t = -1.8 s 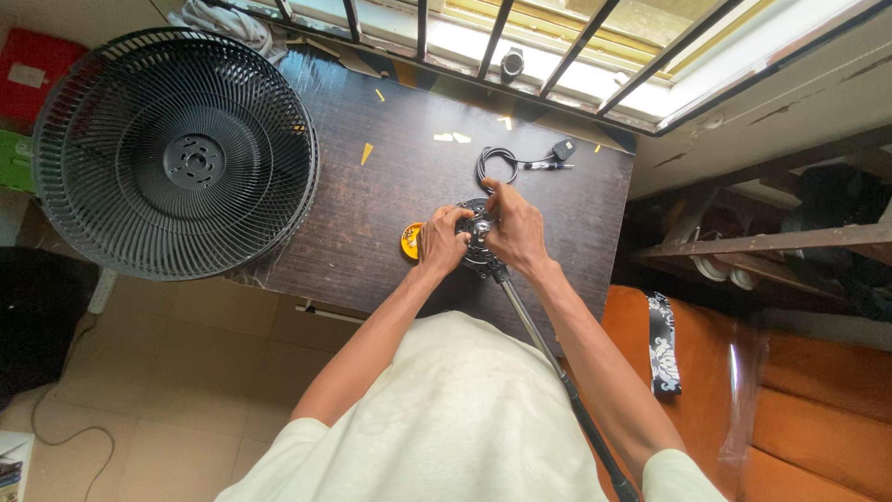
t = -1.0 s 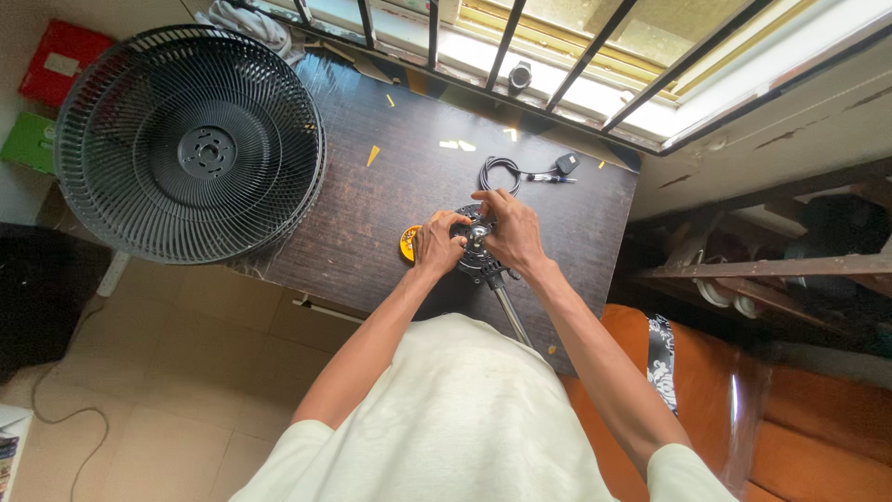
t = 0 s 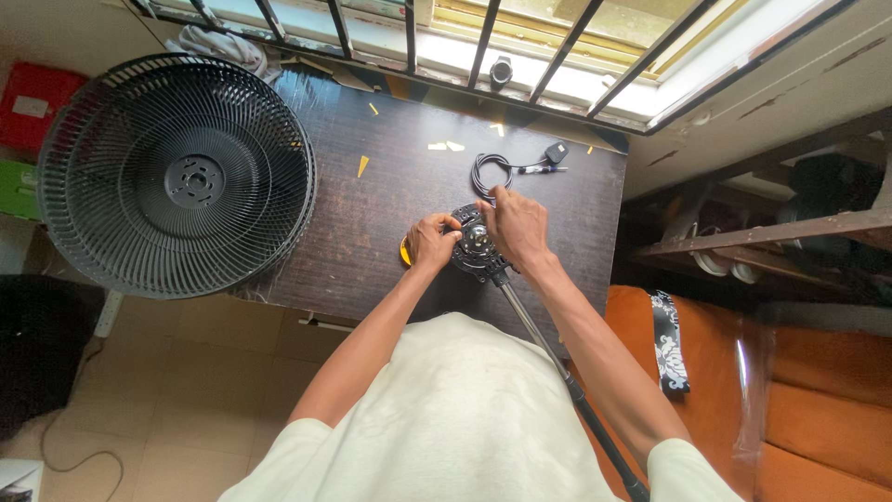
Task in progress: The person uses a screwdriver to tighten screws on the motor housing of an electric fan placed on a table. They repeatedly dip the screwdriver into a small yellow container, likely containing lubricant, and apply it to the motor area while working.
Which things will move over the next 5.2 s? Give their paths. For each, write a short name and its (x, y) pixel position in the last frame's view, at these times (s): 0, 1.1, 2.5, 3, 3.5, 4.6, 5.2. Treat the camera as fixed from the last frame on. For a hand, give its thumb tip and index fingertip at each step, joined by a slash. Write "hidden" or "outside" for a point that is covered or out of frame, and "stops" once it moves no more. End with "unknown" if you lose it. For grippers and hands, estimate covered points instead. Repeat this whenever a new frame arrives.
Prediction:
black fan motor on pole stand: (475, 238) (474, 241) (473, 241) (475, 240) (476, 242) (463, 235) (503, 202)
gray-handled screwdriver: (491, 204) (488, 206) (491, 213) (486, 212) (492, 211) (550, 302) (585, 282)
left hand: (460, 234)/(455, 226) (456, 233)/(453, 227) (457, 232)/(453, 228) (457, 235)/(465, 223) (456, 237)/(464, 224) (506, 274)/(510, 290) (544, 253)/(547, 268)
right hand: (478, 203)/(492, 196) (499, 226)/(482, 185) (482, 221)/(493, 196) (494, 226)/(479, 194) (490, 225)/(490, 190) (550, 299)/(539, 318) (584, 285)/(582, 295)

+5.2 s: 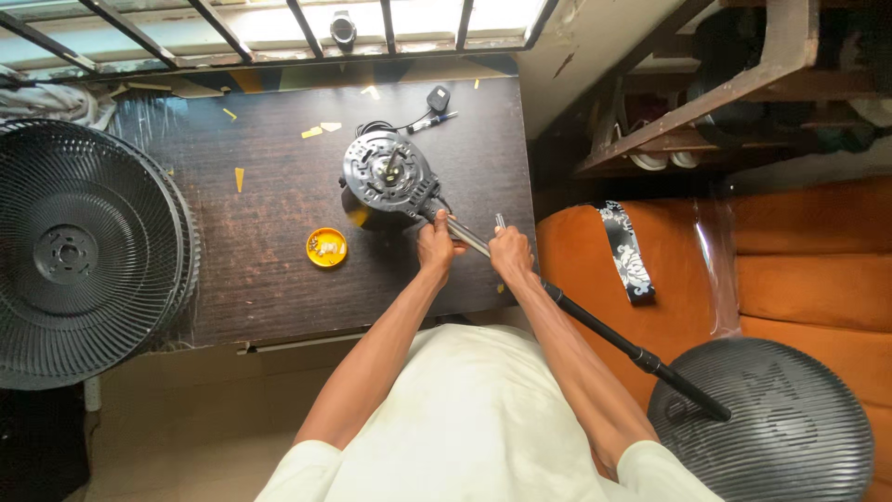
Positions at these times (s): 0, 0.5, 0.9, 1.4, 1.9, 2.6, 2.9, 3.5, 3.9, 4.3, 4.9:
black fan motor on pole stand: (386, 173) (363, 223) (377, 242) (378, 246) (373, 243) (363, 247) (360, 246) (358, 248) (359, 248) (350, 251) (345, 249)
gray-handled screwdriver: (500, 223) (492, 207) (492, 205) (491, 186) (418, 209) (360, 225) (358, 227) (351, 227) (352, 225) (343, 236) (329, 231)
left hand: (441, 211)/(454, 224) (427, 226)/(446, 228) (438, 234)/(459, 242) (456, 246)/(463, 256) (337, 252)/(330, 248) (344, 254)/(327, 245) (343, 255)/(326, 246) (342, 255)/(324, 245) (342, 254)/(326, 244) (346, 251)/(342, 233) (341, 258)/(322, 239)
right hand: (498, 228)/(503, 237) (490, 214)/(502, 218) (492, 211)/(505, 216) (487, 194)/(501, 195) (414, 194)/(407, 197) (352, 233)/(350, 220) (351, 234)/(348, 223) (347, 234)/(343, 224) (345, 232)/(342, 223) (333, 246)/(335, 233) (318, 231)/(336, 227)

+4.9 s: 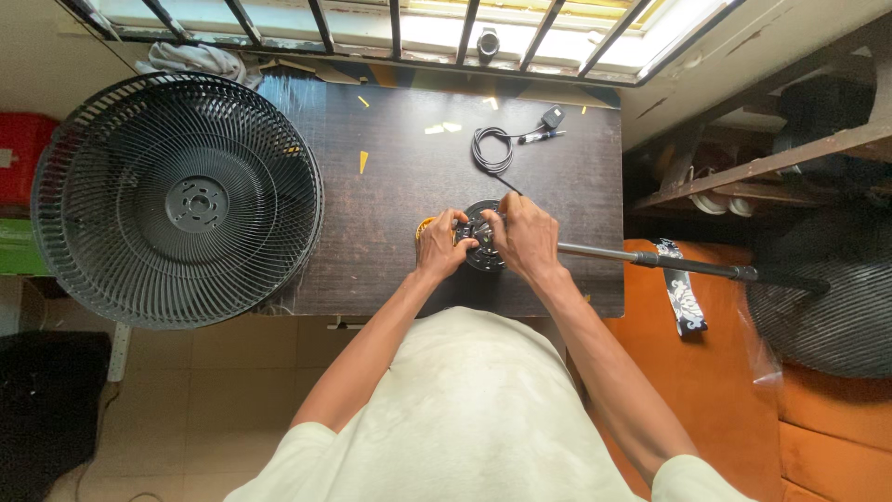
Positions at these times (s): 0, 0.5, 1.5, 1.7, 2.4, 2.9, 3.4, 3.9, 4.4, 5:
gray-handled screwdriver: (498, 213) (493, 216) (487, 216) (485, 213) (519, 207) (542, 202) (560, 213) (542, 192) stops
small round yellow container: (424, 231) (424, 231) (424, 231) (424, 231) (424, 231) (424, 231) (424, 231) (424, 231) (424, 231) (378, 247)
left hand: (476, 244)/(462, 223) (472, 241)/(462, 225) (467, 235)/(451, 219) (468, 236)/(453, 219) (470, 238)/(454, 221) (432, 240)/(430, 236) (442, 257)/(434, 258) (434, 270)/(429, 270) (412, 245)/(396, 246) (362, 257)/(355, 254)
right hand: (487, 211)/(505, 211) (501, 229)/(489, 203) (485, 223)/(482, 200) (488, 230)/(475, 204) (480, 221)/(488, 194) (530, 203)/(532, 193) (559, 209)/(563, 224) (559, 188)/(563, 182) (452, 215)/(448, 207) (396, 253)/(397, 246)

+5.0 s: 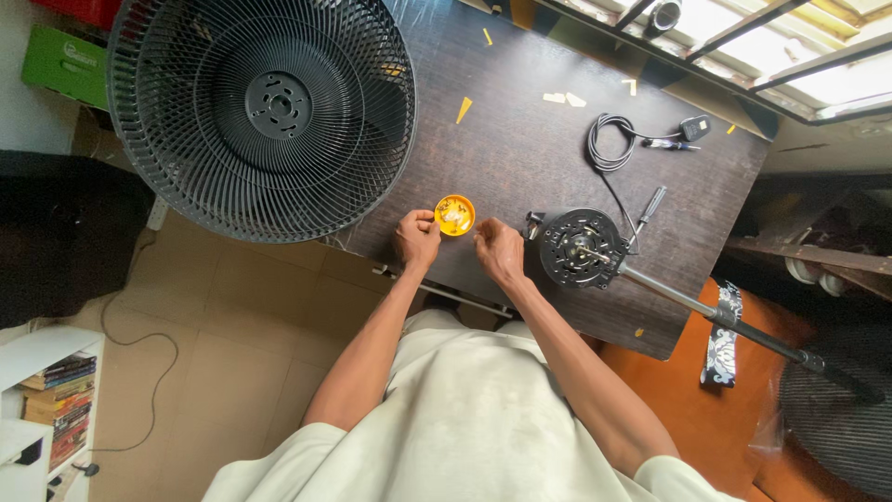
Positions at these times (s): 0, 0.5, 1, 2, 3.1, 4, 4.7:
small metal screw: hidden hidden (469, 208) (675, 318) (625, 230) (628, 233) (651, 260)
left hand: (437, 223)/(431, 217) (415, 243)/(412, 211) (446, 217)/(442, 213) (669, 313)/(677, 308) (608, 298)/(586, 222) (600, 294)/(561, 212) (604, 294)/(566, 214)
right hand: (478, 236)/(480, 228) (456, 211)/(459, 201) (470, 214)/(471, 210) (686, 325)/(675, 315) (629, 233)/(628, 227) (633, 235)/(631, 230) (659, 261)/(657, 258)

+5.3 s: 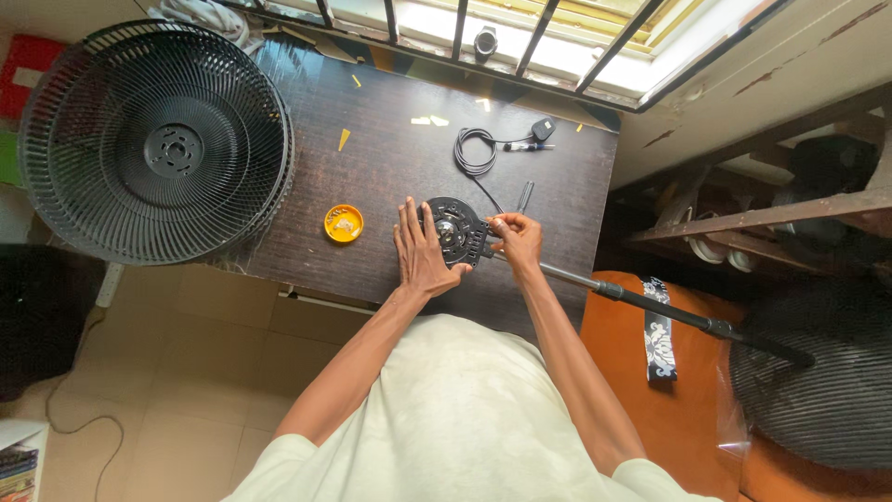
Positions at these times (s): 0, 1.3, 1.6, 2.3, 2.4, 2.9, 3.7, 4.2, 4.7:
left hand: (468, 267)/(421, 202) (428, 230)/(408, 220) (423, 229)/(409, 226) (426, 223)/(416, 208) (430, 236)/(413, 223) (424, 233)/(412, 221) (439, 205)/(439, 204) (435, 242)/(408, 222) (441, 228)/(411, 213)
right hand: (496, 220)/(494, 217) (493, 222)/(489, 220) (492, 223)/(489, 220) (482, 227)/(479, 227) (480, 225)/(477, 225) (484, 228)/(479, 227) (496, 235)/(495, 234) (489, 228)/(493, 229) (499, 221)/(498, 221)

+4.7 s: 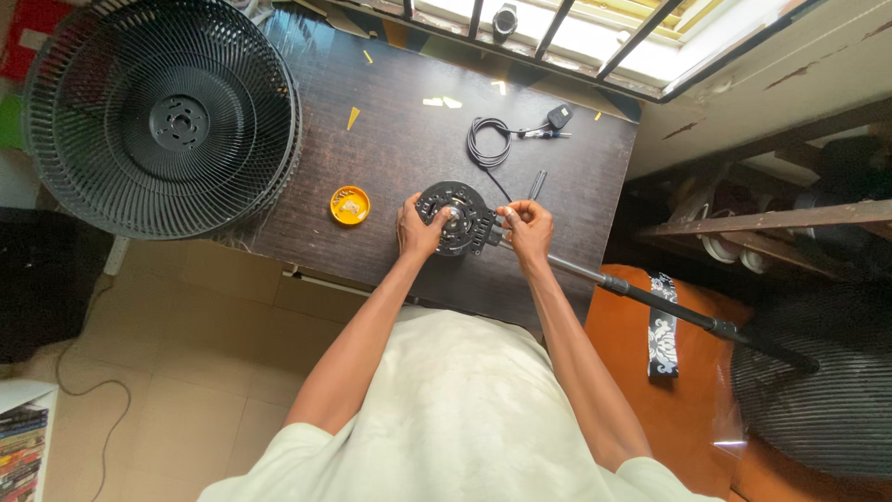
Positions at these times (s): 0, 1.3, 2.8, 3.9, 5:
left hand: (447, 212)/(417, 196) (476, 249)/(479, 257) (440, 244)/(437, 261) (419, 218)/(453, 207) (416, 217)/(447, 213)
right hand: (507, 209)/(506, 208) (499, 206)/(498, 206) (460, 234)/(457, 226) stops

